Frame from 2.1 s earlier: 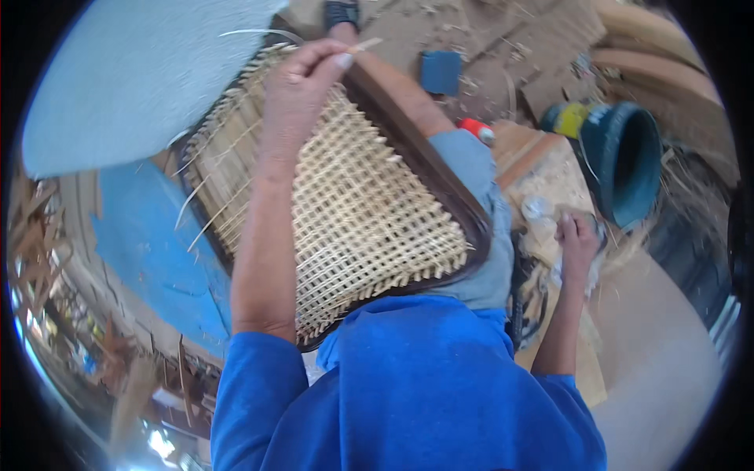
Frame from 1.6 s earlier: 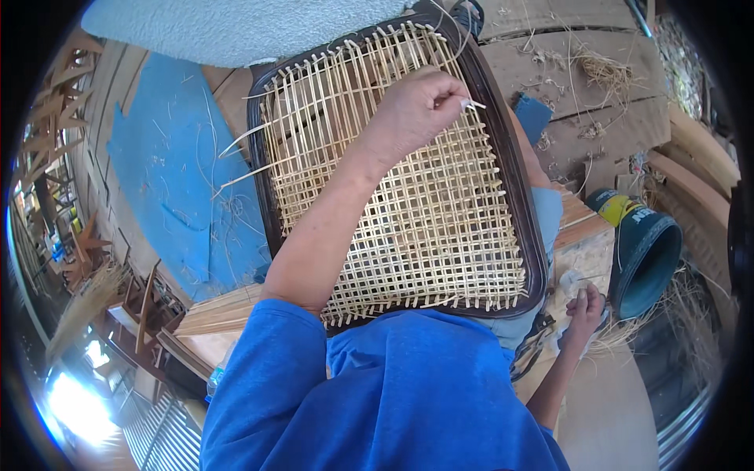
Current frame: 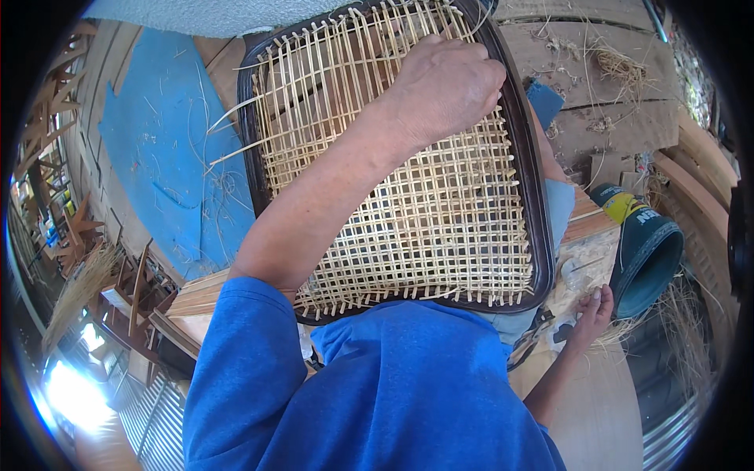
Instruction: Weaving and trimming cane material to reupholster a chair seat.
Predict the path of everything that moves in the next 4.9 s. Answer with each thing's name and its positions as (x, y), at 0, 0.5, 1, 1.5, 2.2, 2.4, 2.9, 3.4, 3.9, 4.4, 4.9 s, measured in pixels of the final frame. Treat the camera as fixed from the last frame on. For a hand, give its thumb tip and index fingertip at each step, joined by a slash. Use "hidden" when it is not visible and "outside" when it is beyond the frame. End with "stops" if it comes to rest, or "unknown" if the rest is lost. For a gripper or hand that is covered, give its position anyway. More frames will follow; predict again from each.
long thin cane strand: (348, 114) (355, 114) (359, 110) (355, 108) (385, 97) (355, 113) (359, 109) (356, 106) (342, 112) (353, 107) (356, 106)
left hand: (488, 92)/(481, 90) (521, 91)/(512, 64) (533, 98)/(535, 80) (509, 80)/(505, 66) (379, 82)/(374, 73) (256, 118)/(248, 99) (264, 135)/(263, 145) (264, 129)/(268, 145) (219, 148)/(224, 163) (205, 152)/(208, 168) (198, 152)/(201, 165)
right hand: (597, 290)/(600, 284) (581, 164)/(583, 148) (571, 112)/(572, 95) (525, 76)/(517, 65) (521, 79)/(512, 61) (522, 87)/(515, 73) (530, 89)/(530, 80) (542, 87)/(541, 75) (541, 80)/(535, 72) (533, 77)/(532, 70) (537, 74)/(537, 65)

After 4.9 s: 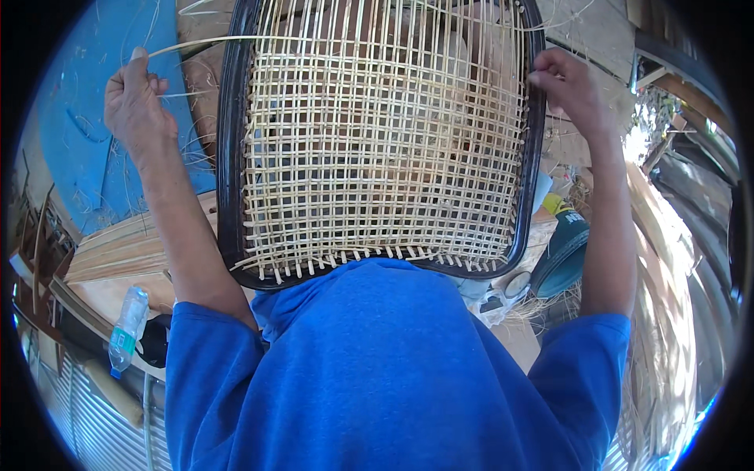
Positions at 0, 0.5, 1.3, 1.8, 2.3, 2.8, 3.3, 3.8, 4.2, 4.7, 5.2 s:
dark-framed chair with woven cane panel: (383, 130) (409, 123) (404, 113) (402, 91) (389, 89) (389, 104) (379, 136) (358, 117) (383, 113) stops
long thin cane strand: (348, 41) (374, 48) (362, 49) (360, 56) (359, 47) (359, 47) (359, 47) (359, 47) (369, 55) (374, 54) (377, 55)
black-handled knife: hidden hidden hidden hidden hidden hidden hidden (460, 273) (477, 300) (574, 91) (550, 74)
left hand: (137, 53)/(133, 73) (291, 8)/outside (480, 89)/(496, 76) (480, 99)/(496, 84) (461, 76)/(478, 55) (237, 150)/(252, 142) (220, 161)/(220, 138) (214, 145)/(203, 117) (257, 44)/(230, 16) (263, 43)/(224, 15) (284, 50)/(236, 46)
right hand: (536, 78)/(537, 71) (545, 110)/(532, 89) (532, 111)/(522, 87) (531, 113)/(540, 95) (531, 114)/(535, 110) (521, 133)/(529, 146) (535, 173)/(540, 168) (458, 285)/(464, 275) (470, 300)/(479, 290) (548, 95)/(559, 111) (526, 84)/(543, 104)

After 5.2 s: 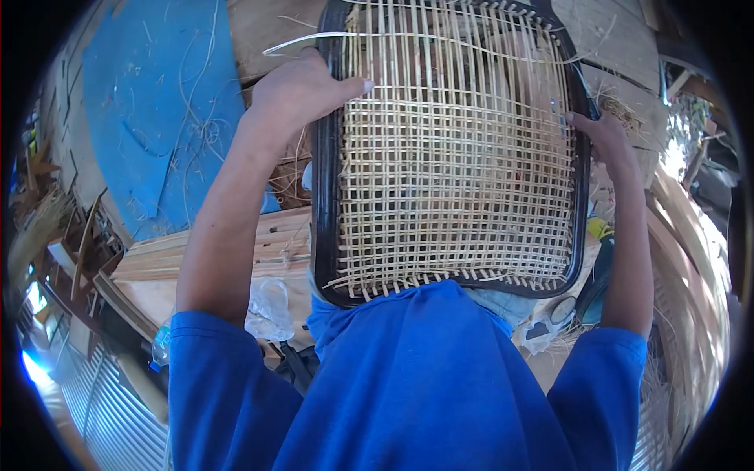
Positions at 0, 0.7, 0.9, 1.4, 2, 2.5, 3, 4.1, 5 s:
dark-framed chair with woven cane panel: (457, 144) (455, 144) (452, 143) (451, 136) (449, 131) (450, 128) (449, 129) (454, 131) (449, 126)
black-handled knife: (590, 104) (585, 97) (599, 100) (525, 98) (498, 54) (465, 76) (513, 100) (579, 108) (500, 66)
left hand: (363, 85)/(313, 77) (357, 85)/(314, 92) (349, 89)/(311, 94) (352, 90)/(329, 86) (350, 91)/(325, 90) (351, 92)/(327, 93) (345, 96)/(324, 75) (341, 96)/(315, 91) (348, 93)/(327, 79)
right hand: (571, 115)/(587, 133) (573, 109)/(584, 116) (596, 112)/(603, 111) (539, 100)/(540, 97) (504, 65)/(504, 80) (478, 95)/(474, 90) (528, 88)/(519, 90) (599, 112)/(589, 112) (531, 64)/(516, 69)

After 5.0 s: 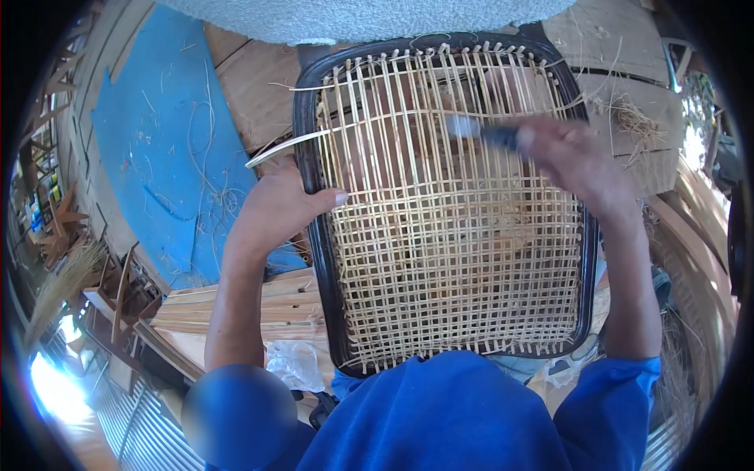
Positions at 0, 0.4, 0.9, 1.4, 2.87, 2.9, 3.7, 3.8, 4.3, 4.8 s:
long thin cane strand: (424, 186) (421, 187) (430, 188) (413, 200) (413, 200) (413, 200) (413, 200) (343, 205) (430, 283) (541, 260)
black-handled knife: (495, 134) (473, 176) (530, 176) (549, 191) (526, 214) (530, 219) (308, 305) (290, 306) (348, 203) (425, 157)
left hand: (338, 193)/(319, 171) (340, 192)/(310, 173) (337, 191)/(316, 171) (334, 165)/(332, 149) (494, 302)/(508, 273) (493, 301)/(507, 271) (282, 287)/(308, 273) (267, 287)/(292, 273) (355, 215)/(363, 226) (418, 168)/(406, 171)
right hand: (528, 131)/(515, 130) (501, 149)/(494, 153) (555, 162)/(547, 165) (572, 196)/(562, 183) (542, 241)/(546, 215) (536, 248)/(542, 222) (386, 236)/(384, 205) (343, 193)/(339, 163) (718, 235)/(701, 219) (718, 209)/(699, 176)

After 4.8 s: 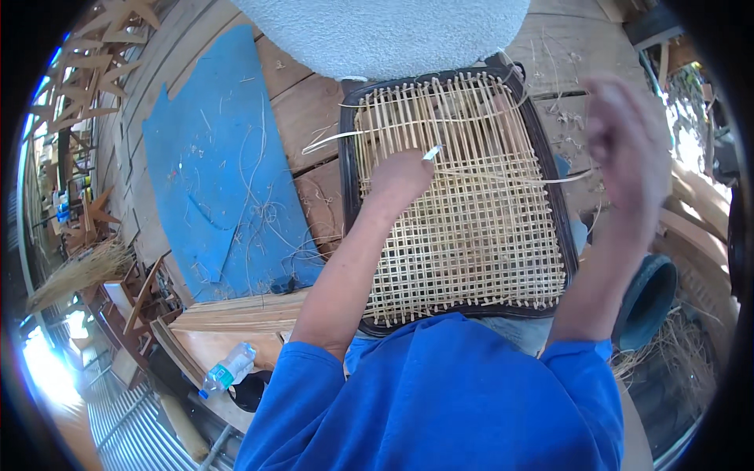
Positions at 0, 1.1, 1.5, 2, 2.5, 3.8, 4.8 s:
long thin cane strand: (495, 177) (404, 154) (407, 157) (404, 156) (406, 155) (399, 154) (389, 157)
black-handled knife: (426, 158) (366, 159) (364, 165) (365, 168) (365, 171) (352, 156) (360, 149)
left hand: (422, 164)/(414, 171) (379, 165)/(345, 168) (380, 166)/(348, 171) (349, 155)/(342, 159) (365, 168)/(337, 169) (352, 157)/(338, 158) (354, 155)/(347, 150)
right hand: (599, 90)/(580, 84) (412, 144)/(413, 153) (418, 152)/(420, 157) (411, 151)/(414, 157) (416, 152)/(417, 160) (410, 148)/(414, 154) (389, 164)/(403, 151)

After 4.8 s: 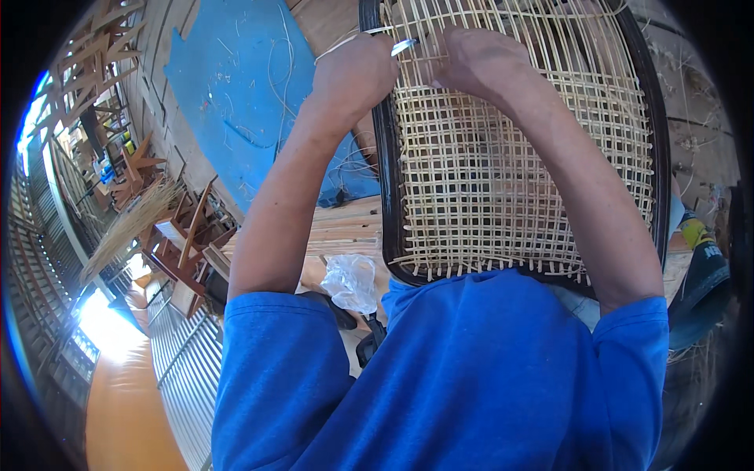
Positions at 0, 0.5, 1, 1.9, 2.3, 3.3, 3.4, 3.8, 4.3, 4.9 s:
dark-framed chair with woven cane panel: (521, 127) (521, 127) (521, 127) (521, 127) (519, 113) (519, 114) (521, 115) (519, 114) (524, 112) (528, 125)
long thin cane strand: (438, 58) (366, 85) (423, 76) (415, 74) (469, 77) (469, 82) (470, 82) (468, 82) (489, 74) (495, 77)
black-handled knife: (398, 48) (201, 179) (369, 80) (430, 132) (531, 48) (491, 18) (490, 2) (495, 47) (487, 109) (448, 116)
left hand: (390, 57)/(381, 51) (203, 182)/(197, 181) (383, 81)/(365, 95) (364, 79)/(396, 82) (397, 84)/(379, 65) (408, 87)/(396, 88) (407, 87)/(396, 88) (403, 87)/(392, 88) (408, 77)/(392, 76) (418, 76)/(392, 72)
right hand: (438, 68)/(458, 51) (454, 70)/(459, 62) (462, 75)/(462, 62) (454, 126)/(451, 126) (556, 56)/(554, 68) (509, 8)/(514, 22) outside/(515, 10) (515, 36)/(522, 54) (488, 120)/(497, 114) (445, 141)/(455, 130)

